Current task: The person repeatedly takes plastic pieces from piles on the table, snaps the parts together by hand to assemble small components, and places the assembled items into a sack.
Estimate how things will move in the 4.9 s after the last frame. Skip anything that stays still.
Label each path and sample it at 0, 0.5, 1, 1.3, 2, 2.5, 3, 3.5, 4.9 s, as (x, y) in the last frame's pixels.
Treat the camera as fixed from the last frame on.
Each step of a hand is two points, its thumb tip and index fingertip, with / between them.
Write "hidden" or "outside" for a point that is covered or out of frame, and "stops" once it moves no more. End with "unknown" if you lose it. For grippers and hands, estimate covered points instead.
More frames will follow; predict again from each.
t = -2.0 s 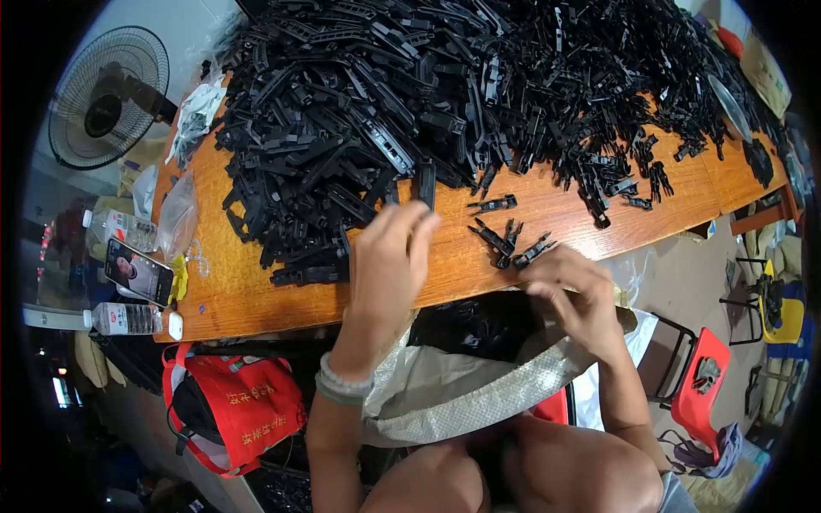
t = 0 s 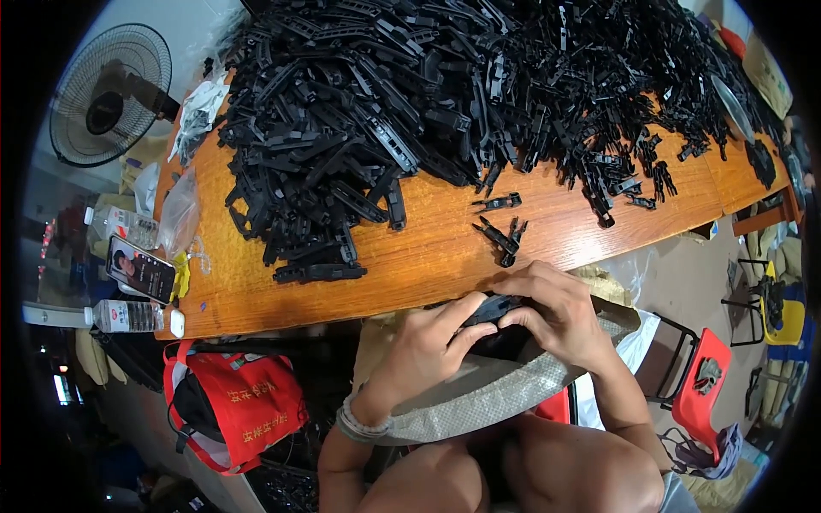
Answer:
long black plastic housing: (396, 205) (423, 236) (449, 267) (462, 283) (484, 304) hidden hidden hidden hidden
small black plastic clip: (498, 201) (487, 205) (482, 286) (472, 303) hidden hidden hidden hidden hidden
long black plastic housing: (361, 204) (361, 204) (361, 204) (361, 204) (361, 204) (361, 204) (405, 249) (469, 277) (479, 305)
small black plastic clip: (494, 235) (494, 235) (494, 235) (494, 235) (494, 235) (494, 235) (510, 227) (480, 296) (500, 308)
left hand: (490, 329)/(483, 297) (402, 201)/(386, 207) (445, 264)/(438, 262) (451, 269)/(462, 256) (481, 321)/(475, 284) (431, 280)/(431, 251) (411, 254)/(406, 241) (453, 279)/(463, 258) (482, 322)/(476, 285)
right hand: (503, 321)/(506, 293) (504, 213)/(499, 197) (506, 280)/(491, 265) (492, 305)/(480, 294) (498, 305)/(493, 279) (498, 312)/(494, 288) (507, 239)/(501, 204) (499, 292)/(489, 281) (496, 312)/(488, 276)

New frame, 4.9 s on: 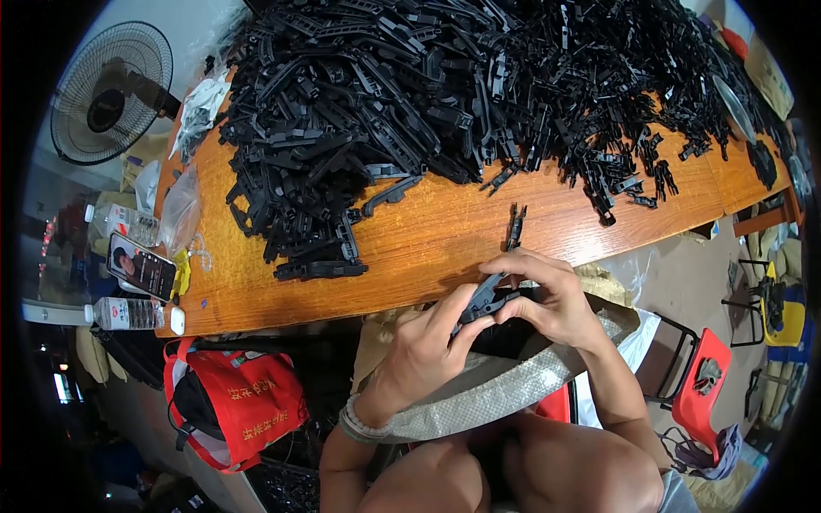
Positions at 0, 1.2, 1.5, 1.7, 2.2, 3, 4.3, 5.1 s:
long black plastic housing: (390, 194) (395, 191) (440, 236) (475, 268) (482, 287) (484, 312) hidden hidden
small black plastic clip: (514, 228) (509, 233) (491, 263) (486, 291) (503, 295) hidden hidden hidden
long black plastic housing: (333, 269) (333, 269) (333, 269) (333, 269) (333, 269) (333, 269) (438, 293) (468, 313)
small black plastic clip: (499, 178) (499, 178) (499, 178) (499, 178) (499, 178) (499, 178) (465, 318) hidden
left hand: (482, 319)/(476, 281) (393, 205)/(389, 194) (435, 240)/(430, 233) (464, 266)/(470, 257) (487, 314)/(477, 273) (483, 336)/(479, 301) (429, 288)/(440, 266) (472, 329)/(464, 291)
right hand: (496, 308)/(489, 272) (530, 238)/(522, 223) (516, 268)/(504, 248) (502, 294)/(498, 279) (502, 297)/(507, 267) (502, 333)/(498, 291) (482, 316)/(472, 289) (486, 314)/(483, 281)

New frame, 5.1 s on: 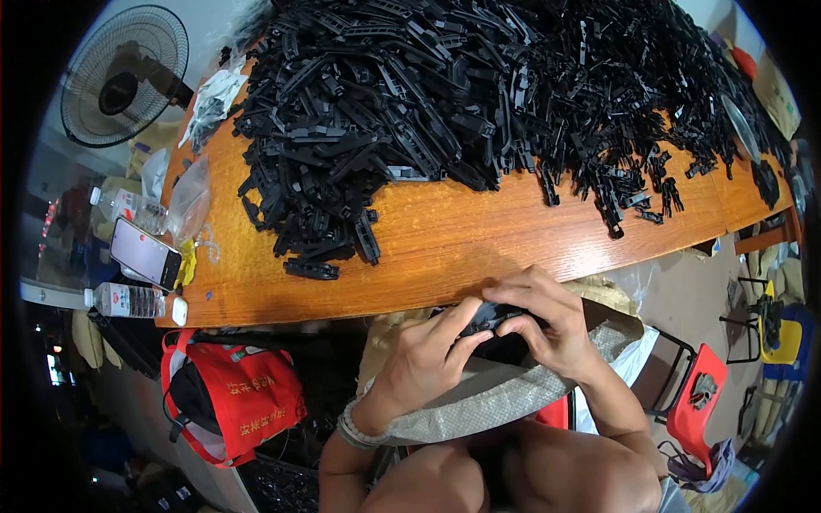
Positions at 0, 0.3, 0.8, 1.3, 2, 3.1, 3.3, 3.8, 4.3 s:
bunch of small black clips: hidden (582, 147) (598, 156) (552, 203) (566, 200) stops
bunch of long black housings: (308, 214) (308, 214) (308, 214) (320, 212) (369, 223) (362, 231) stops
long black plastic housing: hidden hidden hidden hidden hidden (493, 320) (492, 329) (498, 339) hidden
left hand: (482, 334)/(477, 296) (490, 337)/(485, 303) (451, 325)/(440, 299) (275, 164)/(268, 148) (328, 180)/(295, 155) (500, 338)/(501, 301) (499, 350)/(496, 312) (497, 354)/(494, 322) (470, 355)/(467, 328)
right hand: (498, 319)/(497, 287) (499, 325)/(500, 299) (570, 122)/(582, 98) (536, 169)/(549, 144) (641, 210)/(635, 191) (516, 334)/(517, 321) (516, 342)/(518, 315) (512, 349)/(510, 320) (566, 251)/(559, 234)

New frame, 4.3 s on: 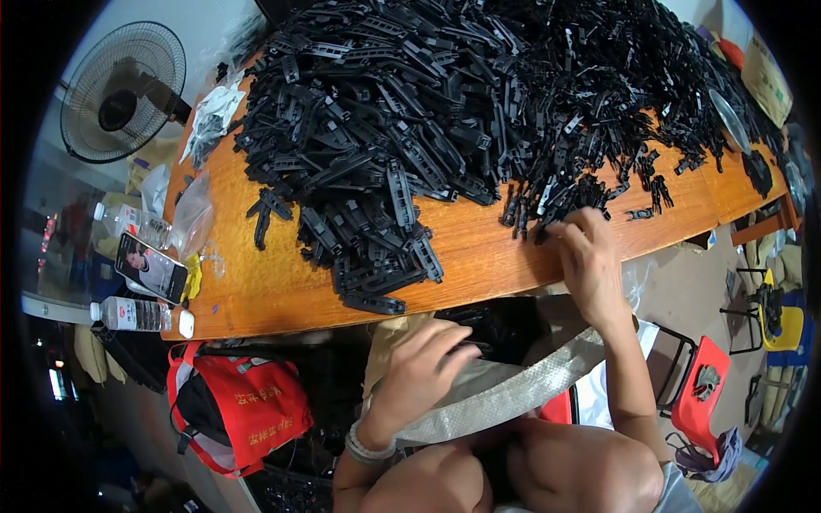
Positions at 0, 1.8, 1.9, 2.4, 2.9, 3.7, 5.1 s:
long black plastic housing: hidden (452, 327) (473, 327) (475, 335) (495, 345) hidden hidden
small black plastic clip: (544, 233) (466, 356) (472, 352) (494, 338) hidden hidden hidden
long black plastic housing: (373, 303) (373, 303) (373, 303) (373, 303) (373, 303) (416, 290) (475, 344)
small black plastic clip: hidden hidden hidden hidden (597, 252) (602, 251) (501, 345)
left hand: (471, 355)/(467, 329) (431, 335)/(426, 316) (461, 344)/(458, 308) (488, 352)/(476, 316) (490, 362)/(486, 329) (406, 305)/(402, 287) (488, 359)/(481, 328)
right hand: (558, 252)/(551, 236) (473, 362)/(470, 345) (481, 349)/(487, 336) (492, 346)/(497, 321) (493, 355)/(500, 327) (603, 255)/(608, 244) (502, 349)/(508, 310)

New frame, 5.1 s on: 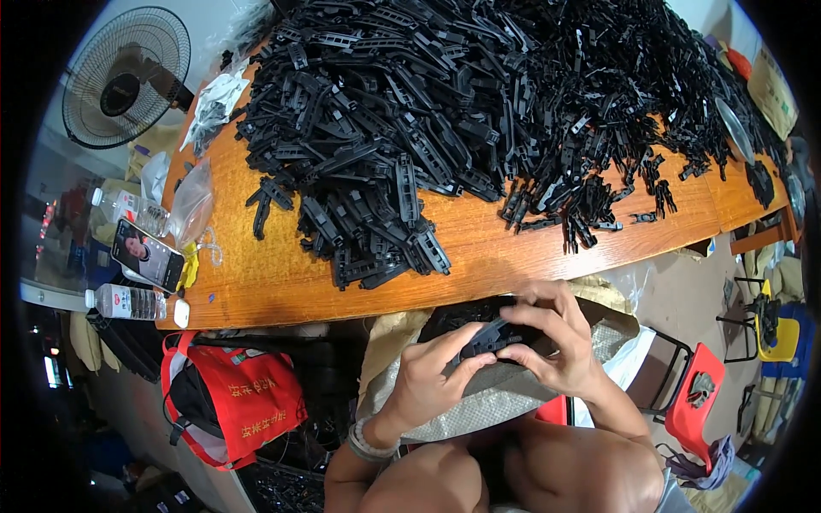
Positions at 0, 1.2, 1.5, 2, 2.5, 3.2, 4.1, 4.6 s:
long black plastic housing: hidden hidden hidden (352, 175) (508, 287) (512, 315) hidden hidden
small black plastic clip: hidden hidden hidden (593, 218) (518, 309) hidden hidden hidden
long black plastic housing: (407, 187) (407, 187) (407, 187) (407, 187) (407, 187) (407, 187) (421, 173) (471, 275)
small black plastic clip: hidden hidden (561, 231) (561, 231) (561, 231) (561, 231) (560, 229) (530, 284)
left hand: (488, 357)/(482, 325) (348, 209)/(355, 191) (344, 156)/(338, 143) (347, 187)/(335, 180) (497, 294)/(500, 266) (504, 335)/(506, 299) (423, 184)/(410, 159) (445, 273)/(446, 273)
right hand: (503, 347)/(511, 308) (577, 235)/(579, 229) (576, 235)/(581, 227) (594, 241)/(599, 207) (521, 316)/(520, 301) (518, 325)/(526, 294) (564, 243)/(567, 236) (550, 296)/(544, 285)

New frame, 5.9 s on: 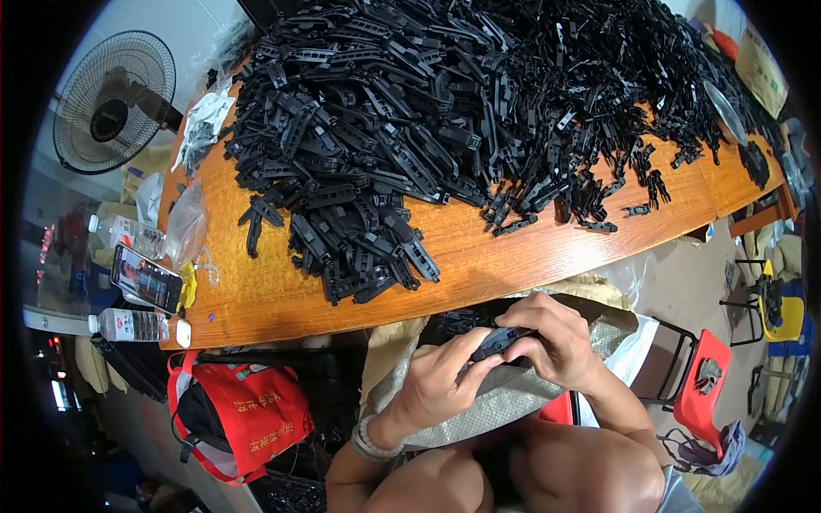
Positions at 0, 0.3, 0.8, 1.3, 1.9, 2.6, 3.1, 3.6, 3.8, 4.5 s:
long black plastic housing: hidden hidden hidden (402, 271) (425, 281) (483, 310) (485, 323) (493, 334) (493, 327) hidden
small black plastic clip: (516, 226) (516, 226) (516, 226) (516, 226) (503, 248) (499, 321) hidden hidden hidden hidden
long black plastic housing: (419, 259) (419, 259) (419, 259) (419, 259) (419, 259) (419, 259) (419, 259) (419, 259) (419, 259) (444, 251)
small black plastic clip: hidden hidden hidden hidden hidden (497, 218) (497, 218) (497, 218) (497, 218) (487, 246)
left hand: (495, 357)/(489, 326) (500, 354)/(490, 327) (501, 350)/(496, 320) (487, 341)/(481, 315) (420, 297)/(425, 279) (461, 322)/(456, 307) (490, 346)/(487, 308) (493, 345)/(489, 314) (490, 344)/(485, 310) (437, 276)/(438, 248)
right hand: (501, 350)/(505, 318) (502, 348)/(506, 316) (508, 343)/(520, 319) (517, 343)/(518, 320) (517, 259)/(512, 244) (511, 328)/(503, 314) (505, 334)/(505, 317) (507, 336)/(507, 313) (503, 334)/(503, 311) (504, 253)/(500, 240)

